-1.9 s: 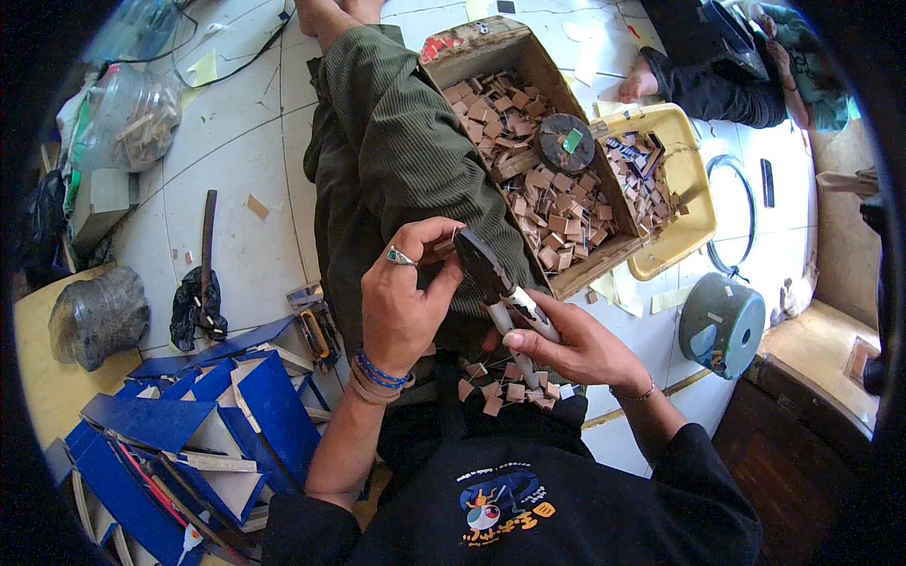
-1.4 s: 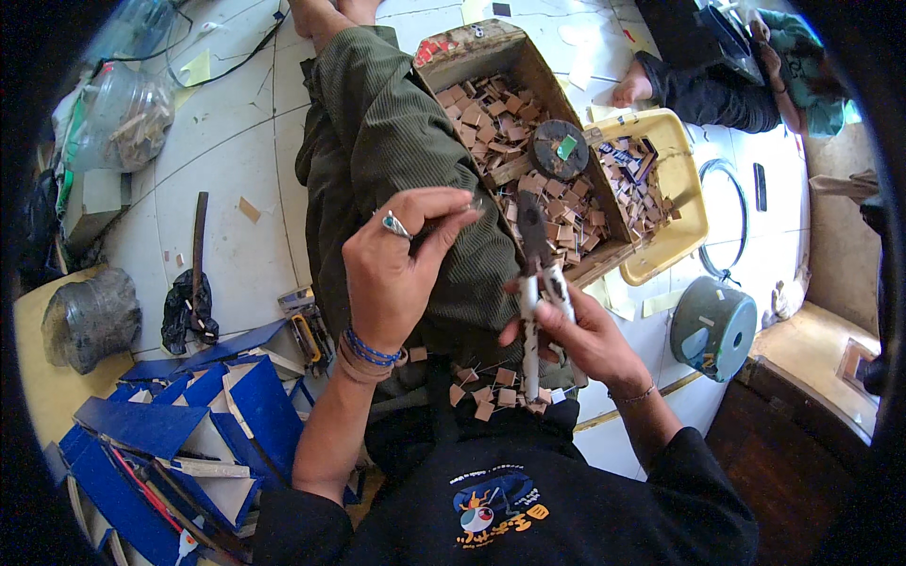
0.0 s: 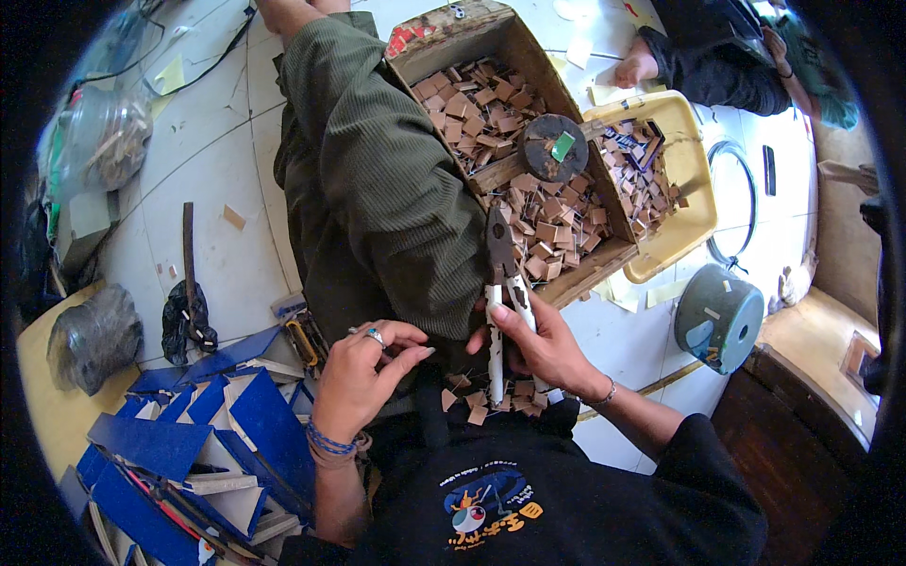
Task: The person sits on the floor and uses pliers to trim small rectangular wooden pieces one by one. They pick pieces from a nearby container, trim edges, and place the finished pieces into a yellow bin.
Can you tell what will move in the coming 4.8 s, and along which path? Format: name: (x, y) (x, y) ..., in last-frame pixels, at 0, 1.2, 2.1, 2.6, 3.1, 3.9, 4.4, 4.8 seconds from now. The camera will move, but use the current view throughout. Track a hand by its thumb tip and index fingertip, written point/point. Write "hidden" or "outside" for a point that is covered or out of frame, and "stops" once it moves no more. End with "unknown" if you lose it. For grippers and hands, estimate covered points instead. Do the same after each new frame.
pliers with white handles: (504, 283) (501, 294) (538, 271) (537, 273) (534, 273) (527, 271) (531, 277) (534, 283)
small wooden piece with wire: hidden (391, 275) (462, 278) (465, 279) (462, 280) (461, 284) (464, 288) (467, 300)
left hand: (425, 355)/(417, 338) (394, 293)/(387, 251) (463, 305)/(463, 239) (464, 301)/(466, 237) (461, 300)/(461, 239) (466, 308)/(460, 240) (470, 307)/(462, 238) (469, 315)/(472, 248)
right hand: (496, 305)/(482, 302) (494, 321)/(486, 303) (563, 303)/(544, 236) (562, 302)/(540, 238) stops

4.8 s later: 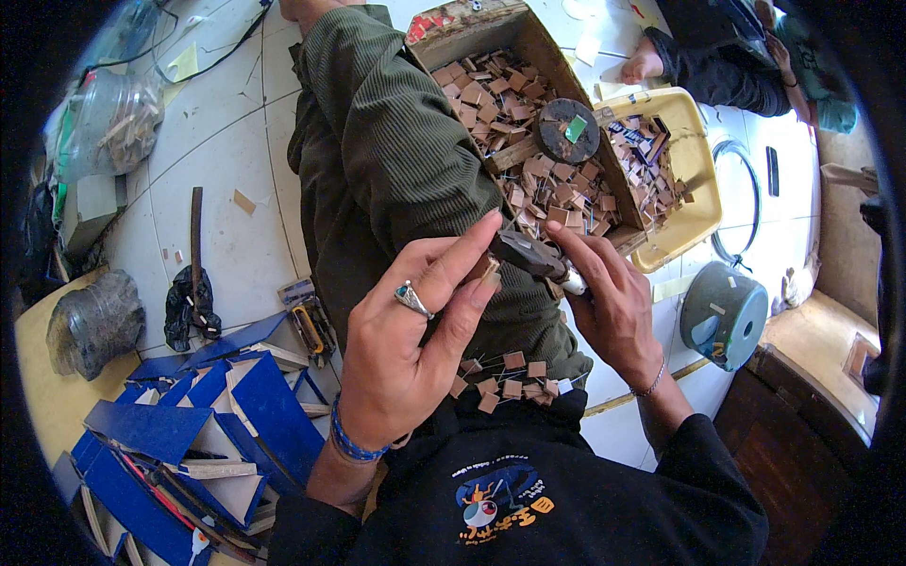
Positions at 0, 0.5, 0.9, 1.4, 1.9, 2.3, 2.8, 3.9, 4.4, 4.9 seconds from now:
pliers with white handles: (546, 265) (542, 264) (541, 264) (543, 263) (542, 260) (542, 261) (557, 271) (581, 269) (580, 269) (576, 262)
small wooden piece with wire: (486, 267) (482, 268) (480, 266) (474, 264) (474, 263) (479, 266) (485, 263) (470, 289) (475, 287) (476, 278)
left hand: (486, 284)/(491, 216) (480, 286)/(485, 213) (477, 285)/(486, 212) (471, 283)/(487, 214) (473, 283)/(482, 212) (479, 285)/(482, 212) (486, 295)/(495, 233) (471, 308)/(471, 263) (478, 303)/(476, 265) (496, 296)/(478, 242)
right hand: (568, 286)/(549, 221) (570, 286)/(547, 223) (569, 287)/(547, 224) (570, 288)/(547, 224) (566, 288)/(547, 219) (566, 293)/(548, 221) (562, 308)/(547, 253) (606, 292)/(575, 237) (603, 291)/(573, 231) (599, 287)/(574, 229)

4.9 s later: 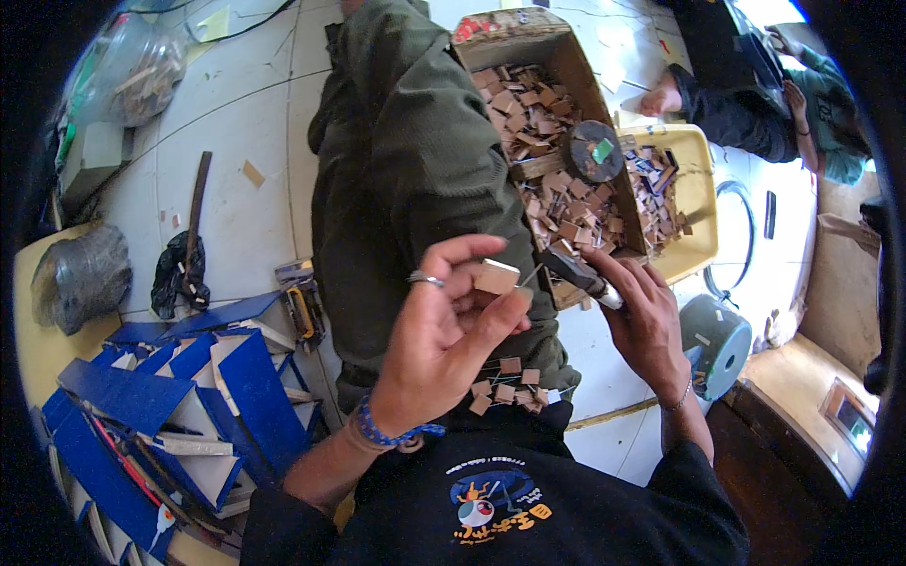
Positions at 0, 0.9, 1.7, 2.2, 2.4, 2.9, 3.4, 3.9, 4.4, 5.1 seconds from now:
pliers with white handles: (582, 276) (579, 294) (562, 279) (567, 277) (561, 276) (560, 272) (552, 328) (552, 327) (546, 343) (550, 324)
small wooden piece with wire: (495, 277) (497, 288) (477, 287) (474, 301) (471, 307) (468, 304) hidden hidden hidden (464, 247)
left hand: (515, 296)/(500, 243) (523, 294)/(506, 305) (506, 293)/(500, 273) (491, 308)/(496, 283) (484, 307)/(495, 289) (483, 306)/(486, 284) (459, 288)/(484, 256) (464, 294)/(493, 263) (479, 298)/(494, 272) (480, 252)/(477, 230)
right hand: (599, 303)/(586, 244) (606, 310)/(579, 259) (599, 297)/(569, 244) (608, 282)/(567, 231) (611, 275)/(565, 229) (608, 282)/(566, 230) (553, 367)/(547, 318) (556, 364)/(546, 313) (546, 371)/(538, 348) (549, 350)/(535, 323)

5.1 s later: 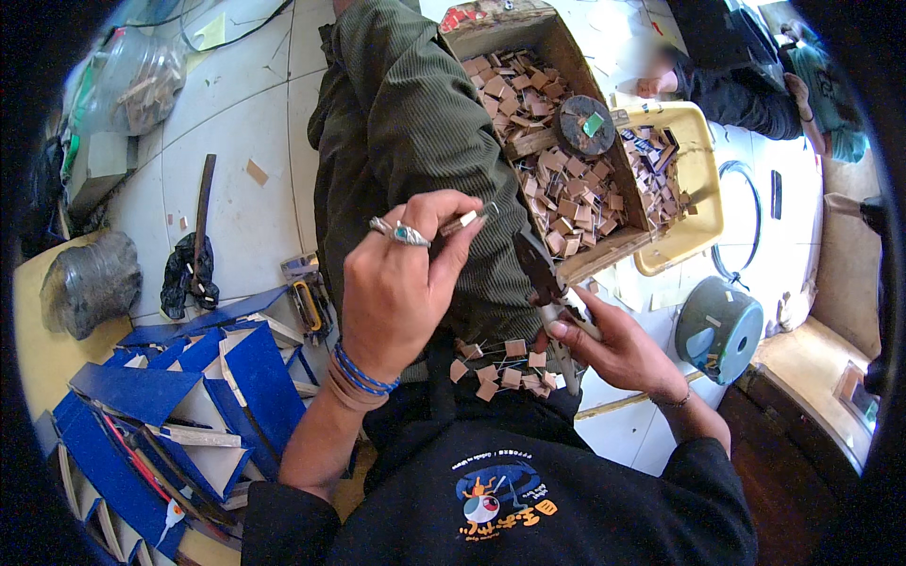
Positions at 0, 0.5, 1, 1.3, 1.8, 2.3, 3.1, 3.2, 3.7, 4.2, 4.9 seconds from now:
pliers with white handles: (553, 303) (523, 320) (541, 278) (541, 283) (556, 273) (549, 280) (551, 274) (551, 274) (552, 273) (556, 277) (567, 270)
small wooden piece with wire: hidden hidden hidden (450, 345) (480, 291) (492, 276) (497, 268) (499, 270) (500, 268) (504, 271) (485, 296)
left hand: (475, 228)/(471, 205) (479, 122)/(468, 89) (480, 388)/(477, 352) (458, 359)/(462, 315) (494, 312)/(480, 226) (505, 300)/(486, 207) (500, 293)/(488, 226) (501, 295)/(489, 227) (502, 290)/(491, 224) (500, 286)/(501, 260) (473, 311)/(488, 272)
right hand: (553, 329)/(539, 304) (521, 337)/(511, 325) (535, 293)/(518, 276) (538, 300)/(523, 283) (566, 304)/(556, 253) (574, 306)/(557, 255) (575, 301)/(562, 252) (574, 301)/(561, 252) (578, 304)/(559, 249) (580, 301)/(563, 249) (572, 304)/(564, 261)

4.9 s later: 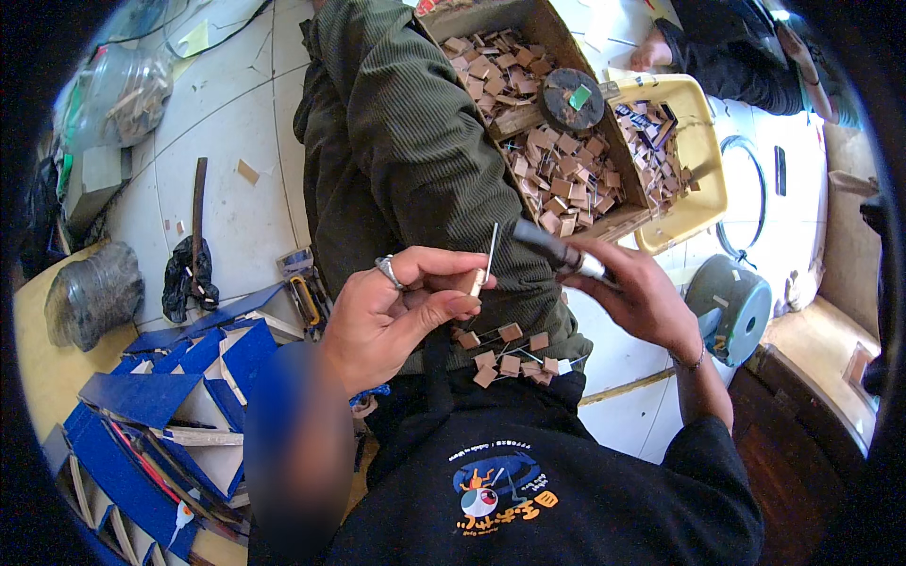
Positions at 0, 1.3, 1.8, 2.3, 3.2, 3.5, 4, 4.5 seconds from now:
pliers with white handles: (562, 252) (543, 283) (539, 293) (563, 256) (546, 255) (531, 289) (536, 247) (546, 244)
small wooden piece with wire: (473, 283) (464, 276) (462, 281) (454, 306) (481, 319) (478, 333) (432, 242) (416, 268)
left hand: (460, 298)/(475, 257) (469, 297)/(471, 254) (463, 300)/(474, 258) (457, 322)/(466, 284) (478, 330)/(489, 307) (474, 345)/(485, 326) (428, 231)/(435, 217) (408, 268)/(411, 234)
right hand: (569, 287)/(559, 242) (553, 311)/(536, 266) (549, 327)/(534, 286) (570, 291)/(556, 243) (525, 309)/(519, 286) (515, 339)/(504, 327) (516, 284)/(508, 285) (531, 269)/(524, 259)

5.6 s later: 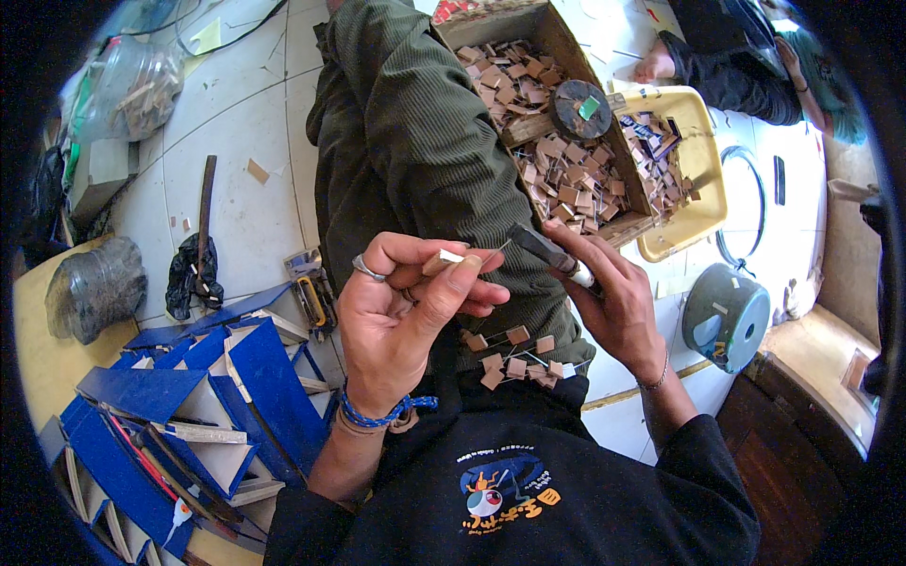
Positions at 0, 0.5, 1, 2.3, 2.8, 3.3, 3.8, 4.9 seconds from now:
pliers with white handles: (553, 256) (551, 251) (551, 250) (568, 246) (557, 280) (550, 282) (534, 294) (587, 120)
left hand: (459, 270)/(448, 247) (465, 275)/(449, 249) (480, 273)/(468, 241) (451, 250)/(453, 225) (452, 247)/(467, 215) (451, 251)/(474, 221) (463, 253)/(472, 221) (352, 235)/(347, 233)
right hand: (564, 289)/(549, 223) (561, 288)/(544, 222) (562, 281)/(545, 216) (583, 274)/(560, 222) (562, 322)/(551, 284) (558, 321)/(548, 278) (531, 321)/(521, 304) (587, 129)/(575, 130)

